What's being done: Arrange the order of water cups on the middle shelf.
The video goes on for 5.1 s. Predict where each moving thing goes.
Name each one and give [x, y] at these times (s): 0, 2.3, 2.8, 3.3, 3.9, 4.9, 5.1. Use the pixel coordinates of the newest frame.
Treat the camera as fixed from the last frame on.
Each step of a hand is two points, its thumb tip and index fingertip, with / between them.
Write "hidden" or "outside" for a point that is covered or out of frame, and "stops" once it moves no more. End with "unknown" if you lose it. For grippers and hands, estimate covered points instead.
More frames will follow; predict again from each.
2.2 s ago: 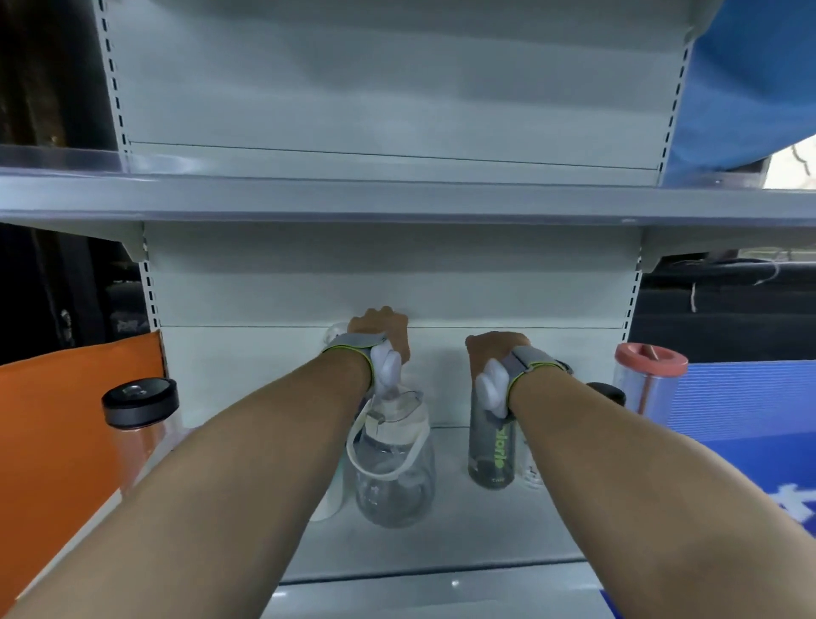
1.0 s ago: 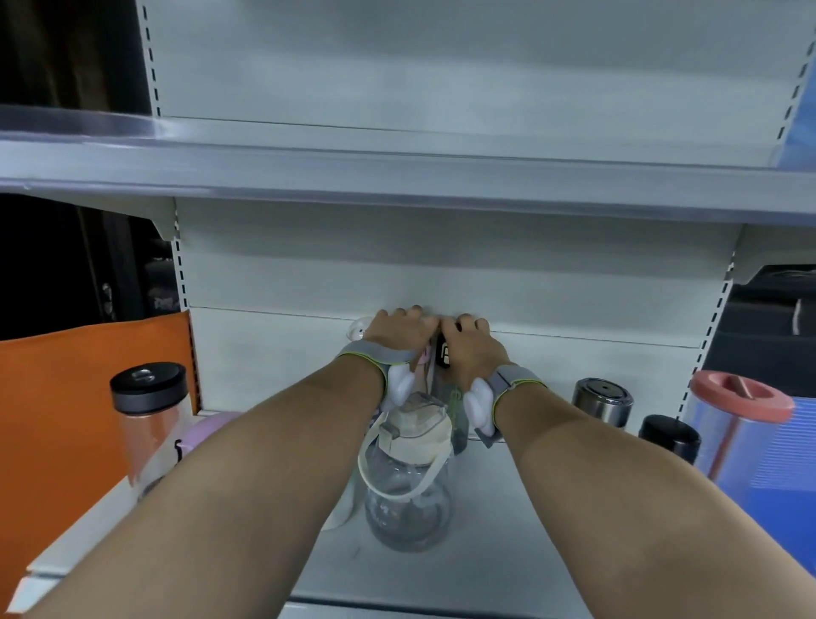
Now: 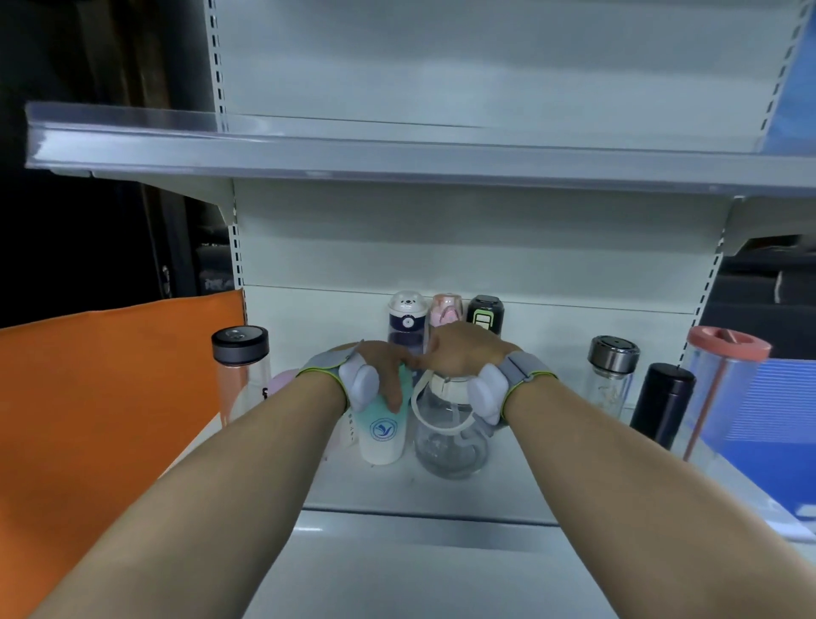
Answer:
clear jug with white lid and handle: [451, 428] [428, 412] [421, 423] [376, 402] [397, 382] stops
mint and white cup: [381, 421] [529, 394] [529, 394] [529, 394] [511, 425] [523, 419] [514, 418]
pink cup with lilac lid and strap: [282, 383] hidden hidden [302, 373] [428, 325] [483, 414] [474, 412]
right hand: [402, 359]/[434, 369] [437, 331]/[452, 312] [412, 394]/[405, 352] [377, 392]/[369, 335] [455, 349]/[459, 327] [515, 393]/[504, 360] [479, 363]/[485, 343]

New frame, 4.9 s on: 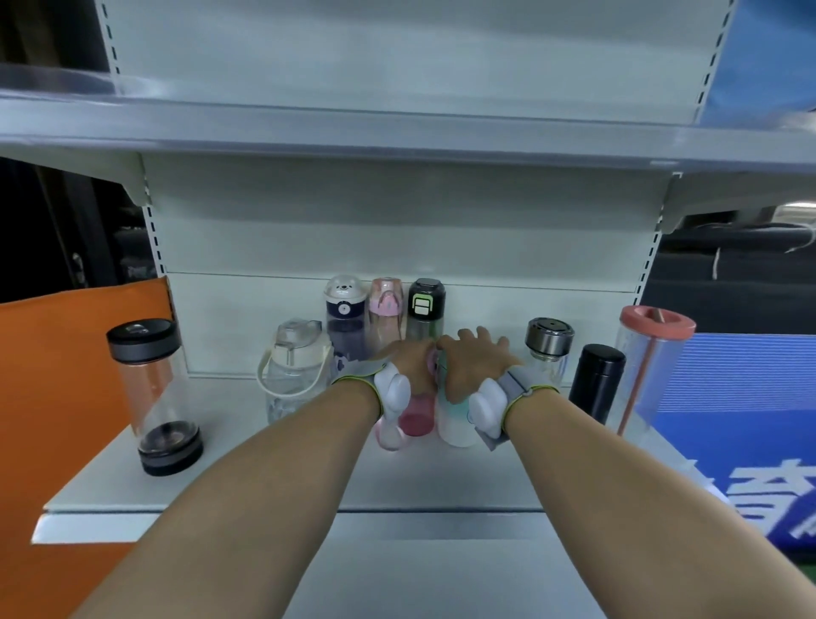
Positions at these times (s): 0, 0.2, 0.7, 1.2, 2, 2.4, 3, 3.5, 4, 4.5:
clear jug with white lid and handle: [297, 374] [297, 374] [267, 393] [226, 373] [195, 352] [129, 339] [129, 339] [129, 339] [181, 364] [194, 362]
navy bottle with white lid: [345, 324] [345, 324] [345, 324] [345, 324] [345, 324] [345, 324] [345, 324] [345, 324] [324, 343] [327, 349]
mint and white cup: [456, 406] [446, 406] [453, 382] stops
glass bottle with black lid and base: [157, 397] [157, 397] [157, 397] [157, 397] [143, 400] [205, 397] [317, 397] [322, 392] stops
left hand: [436, 382]/[436, 372] [407, 364]/[409, 352] [293, 365]/[275, 330] [245, 329]/[241, 310] [186, 360]/[190, 339] [252, 362]/[260, 337] [360, 374]/[355, 330] [265, 295]/[269, 264] [234, 355]/[228, 314] [211, 340]/[220, 315]
right hand: [451, 379]/[443, 346] [415, 350]/[423, 328] [300, 374]/[324, 338] [266, 363]/[293, 329] [211, 354]/[240, 308] [280, 324]/[275, 323] [371, 312]/[360, 324] [333, 279]/[339, 268] [310, 308]/[323, 290] [325, 301]/[336, 294]

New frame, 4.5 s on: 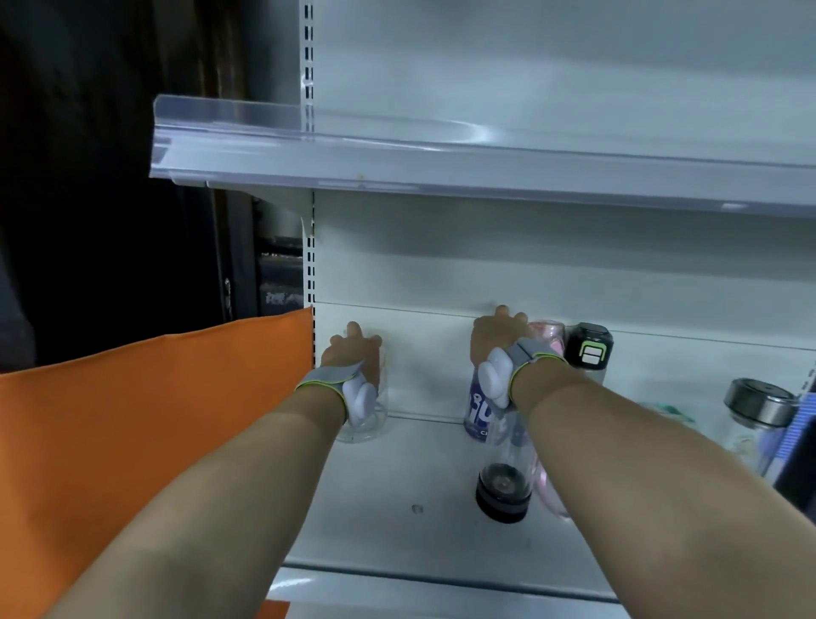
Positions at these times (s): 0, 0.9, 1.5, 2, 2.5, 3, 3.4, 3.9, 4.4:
navy bottle with white lid: [482, 393] [502, 337] stops
glass bottle with black lid and base: [509, 457] [509, 457] [509, 457] [539, 459] [529, 460] [511, 460] [514, 445] [545, 454] [545, 454]
glass bottle with steel lid: [755, 428] [755, 428] [755, 428] [765, 479] [755, 503] [559, 472] [556, 450] [562, 445] [562, 445]
left hand: [366, 376]/[371, 349] [619, 325]/[612, 329] [707, 397]/[692, 387] [569, 398]/[560, 393] [539, 405]/[533, 380] [513, 402]/[516, 386] [521, 412]/[516, 379] [589, 338]/[577, 313] [806, 401]/[795, 375]
right hand: [484, 342]/[489, 334] [637, 328]/[640, 316] [755, 400]/[749, 369] [733, 436]/[734, 393] [692, 432]/[716, 413] [535, 437]/[530, 402] [543, 414]/[534, 378] [581, 368]/[578, 323] outside

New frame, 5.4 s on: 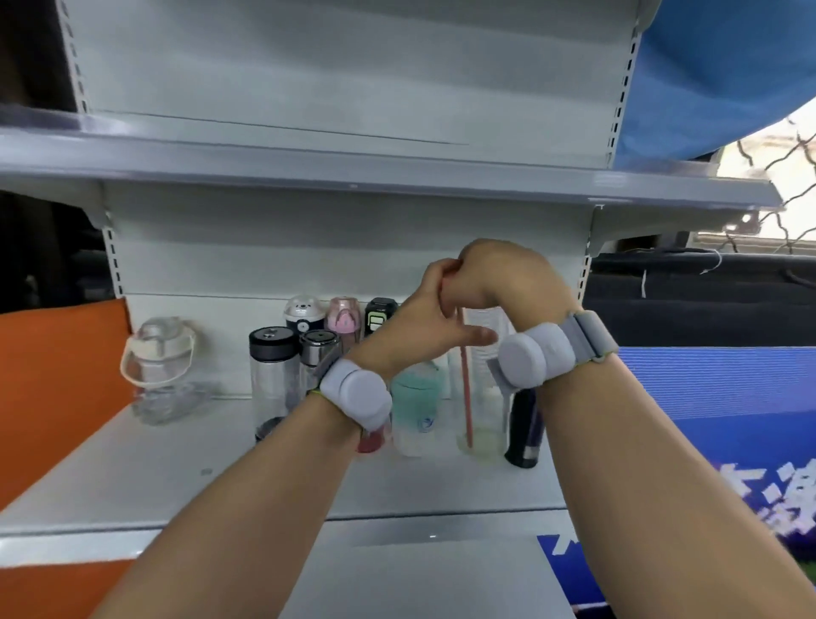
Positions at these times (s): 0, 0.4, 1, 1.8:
glass bottle with black lid and base: [274, 380] [274, 380] [267, 398] [285, 406]
tall clear tumbler with coral lid: [482, 376] [225, 356] [194, 362] [195, 352]
left hand: [493, 333]/[462, 266] [256, 304]/[233, 251] [217, 345]/[218, 296] [181, 341]/[184, 283]
right hand: [450, 306]/[464, 299] [261, 236]/[267, 245] [258, 381]/[263, 345] [199, 328]/[218, 277]

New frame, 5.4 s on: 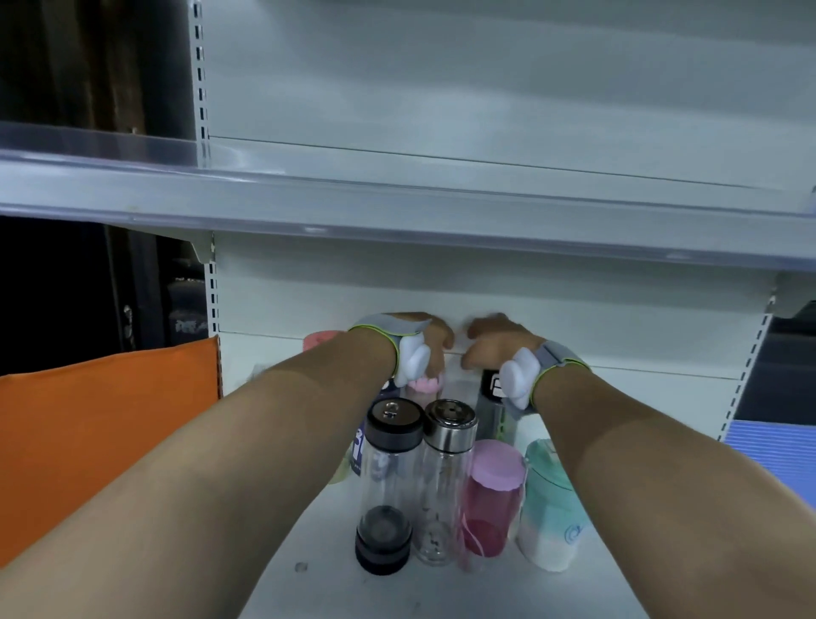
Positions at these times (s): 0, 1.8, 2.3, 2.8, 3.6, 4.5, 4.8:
gray sports bottle with black and green lid: [497, 408] [456, 400] stops
mint and white cup: [553, 505] [612, 545] [667, 590] [706, 613] hidden [652, 565] [652, 565]
pink cup with lilac lid and strap: [491, 498] hidden hidden [540, 537] stops
glass bottle with black lid and base: [389, 485] [389, 485] [389, 485] [389, 485] [396, 506] [537, 444] [527, 448]
glass bottle with steel lid: [442, 482] [442, 482] [442, 482] [442, 482] [430, 478] [559, 436] [551, 445]
right hand: [464, 369]/[469, 347] [558, 514]/[538, 468] [622, 545]/[600, 490] [646, 558]/[603, 466] [443, 478]/[436, 439] [559, 428]/[575, 416] [550, 434]/[558, 420]

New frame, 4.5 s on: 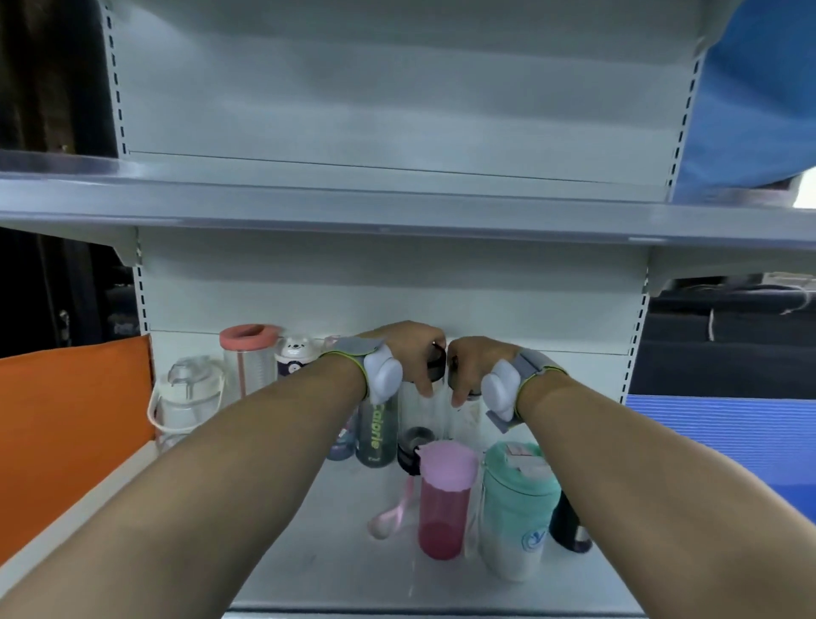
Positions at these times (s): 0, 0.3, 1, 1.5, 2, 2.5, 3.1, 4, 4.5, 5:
mint and white cup: [518, 510] [518, 510] [518, 510] [518, 510] [518, 510] [511, 519] [480, 507] [445, 478] [424, 478] [441, 471]
pink cup with lilac lid and strap: [445, 499] [445, 499] [445, 499] [445, 499] [445, 499] [436, 515] [410, 504] [381, 474] [370, 477] [354, 461]
glass bottle with black lid and base: [420, 411] [421, 419] [427, 420] [425, 418] [433, 415] [424, 392] stops
glass bottle with steel lid: [465, 411] [462, 418] [461, 418] [458, 417] [469, 416] [466, 389] stops
left hand: [433, 395]/[437, 359] [437, 397]/[434, 375] [423, 397]/[425, 353] [430, 386]/[433, 347] [433, 387]/[430, 347] [479, 502]/[469, 473] [432, 491]/[446, 437] [389, 477]/[382, 422] [380, 476]/[366, 424] [459, 468]/[445, 419]
right hand: [455, 400]/[465, 388] [449, 407]/[455, 394] [462, 387]/[456, 356] [459, 379]/[455, 348] [456, 381]/[458, 349] [472, 454]/[480, 460] [455, 488]/[441, 435] [428, 467]/[430, 419] [400, 466]/[413, 411] [544, 423]/[566, 387]

